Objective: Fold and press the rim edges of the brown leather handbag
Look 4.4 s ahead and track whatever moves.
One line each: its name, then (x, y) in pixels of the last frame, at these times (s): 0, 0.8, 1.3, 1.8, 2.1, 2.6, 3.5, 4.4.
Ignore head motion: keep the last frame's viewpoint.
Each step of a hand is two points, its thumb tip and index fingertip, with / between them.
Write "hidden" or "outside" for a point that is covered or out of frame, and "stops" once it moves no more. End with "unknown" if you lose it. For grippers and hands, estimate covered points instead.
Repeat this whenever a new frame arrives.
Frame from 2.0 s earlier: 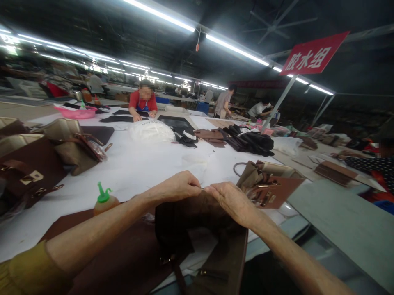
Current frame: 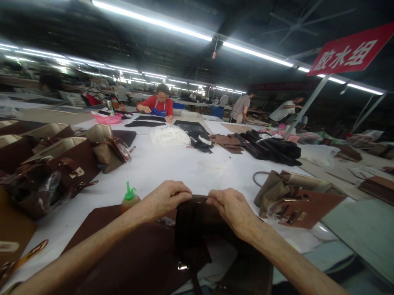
dark brown leather handbag: (219, 247) (218, 251) (216, 252) (217, 255) (217, 256) (215, 257) (215, 257) (221, 259)
left hand: (190, 196)/(191, 202) (189, 200)/(193, 205) (185, 208)/(190, 206) (187, 204)/(190, 209) (187, 213)/(189, 203) (183, 206)/(188, 209) (184, 204)/(189, 211) (189, 203)/(191, 212)
right hand: (210, 200)/(217, 209) (198, 199)/(202, 208) (194, 202)/(196, 210) (196, 203)/(198, 212) (196, 202)/(199, 210) (192, 201)/(203, 211) (189, 200)/(200, 210) (204, 203)/(209, 211)

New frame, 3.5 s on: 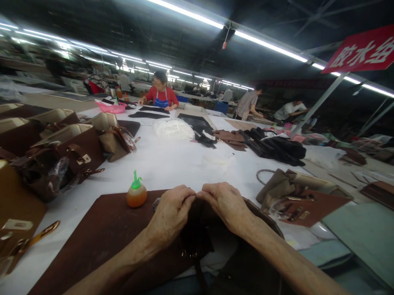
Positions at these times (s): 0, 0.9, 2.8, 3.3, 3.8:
right hand: (198, 192)/(209, 203) (213, 196)/(217, 204) (344, 255)/(340, 256) (293, 190)/(288, 192) (308, 200)/(305, 204)

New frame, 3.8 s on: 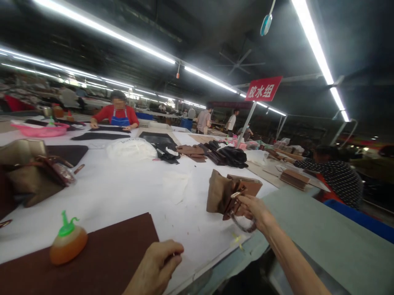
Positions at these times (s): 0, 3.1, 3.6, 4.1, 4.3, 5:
brown leather handbag with olive sides: (233, 197) (156, 241) (163, 240) (149, 243) (154, 245) (173, 257)
left hand: (174, 247)/(180, 248) (109, 287)/(117, 288) unknown

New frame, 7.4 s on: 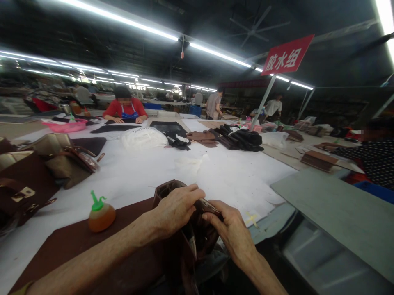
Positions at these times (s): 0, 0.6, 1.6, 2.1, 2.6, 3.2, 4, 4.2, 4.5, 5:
brown leather handbag with olive sides: (186, 234) (187, 234) (185, 233) (183, 229) (184, 227) (185, 227) (182, 227) stops
left hand: (190, 208)/(202, 206) (194, 206)/(191, 216) (196, 207)/(196, 216) (189, 197)/(188, 205) (185, 196)/(190, 193) (185, 194)/(188, 200) (185, 194)/(187, 201) (185, 194)/(186, 202) (184, 196)/(187, 200) (172, 192)/(175, 192)
right hand: (206, 214)/(204, 211) (209, 210)/(207, 209) (207, 211)/(200, 208) (207, 203)/(204, 211) (207, 203)/(205, 212) (203, 210)/(203, 210) (203, 201)/(203, 211) (204, 201)/(203, 207) (197, 198)/(195, 203) (200, 200)/(199, 207)

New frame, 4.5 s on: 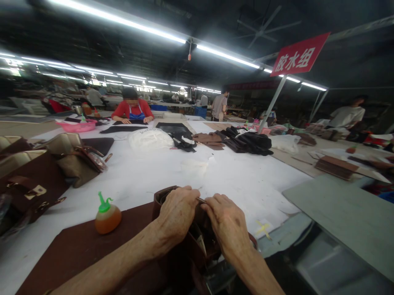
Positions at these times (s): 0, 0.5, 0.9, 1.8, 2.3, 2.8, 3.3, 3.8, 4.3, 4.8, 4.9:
brown leather handbag with olive sides: (192, 236) (191, 238) (191, 238) (189, 240) (188, 238) (191, 235) (196, 256) (204, 253) (206, 252) stops
left hand: (194, 202)/(196, 206) (180, 197)/(184, 198) (184, 194)/(188, 196) (182, 196)/(183, 200) (182, 197)/(182, 201) (164, 207)/(175, 174) (188, 208)/(195, 203) (193, 203)/(207, 205) (200, 199)/(199, 204) (196, 196)/(197, 201) (197, 195)/(197, 200)
right hand: (207, 205)/(205, 210) (210, 207)/(210, 215) (210, 208)/(210, 217) (204, 204)/(209, 212) (198, 198)/(202, 209) (199, 193)/(203, 199) (222, 213)/(228, 223) (221, 210)/(225, 219) (219, 207)/(217, 205) (212, 200)/(216, 209) (212, 200)/(217, 209)

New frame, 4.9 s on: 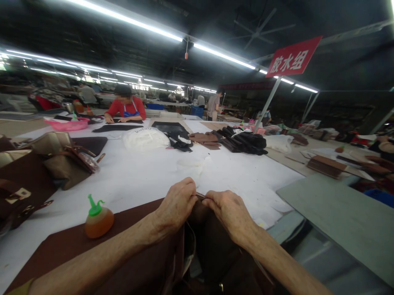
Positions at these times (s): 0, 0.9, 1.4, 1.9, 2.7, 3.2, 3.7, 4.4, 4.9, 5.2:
brown leather handbag with olive sides: (202, 252) (203, 251) (201, 250) (195, 251) (193, 251) (197, 255) (181, 250) (182, 243) (189, 237) (185, 236)
left hand: (192, 197)/(192, 202) (196, 193)/(198, 201) (192, 194)/(195, 198) (184, 199)/(185, 201) (186, 197)/(188, 200) (171, 270)/(168, 218) (143, 225)/(152, 223) (147, 216)/(160, 203) (159, 211)/(169, 193) (160, 212)/(162, 193)
right hand: (208, 201)/(212, 210) (203, 199)/(206, 205) (199, 197)/(201, 200) (194, 197)/(196, 203) (189, 195)/(190, 200) (191, 194)/(184, 195) (204, 197)/(200, 205) (209, 209)/(201, 209) (213, 211)/(205, 191) (202, 206)/(191, 195)

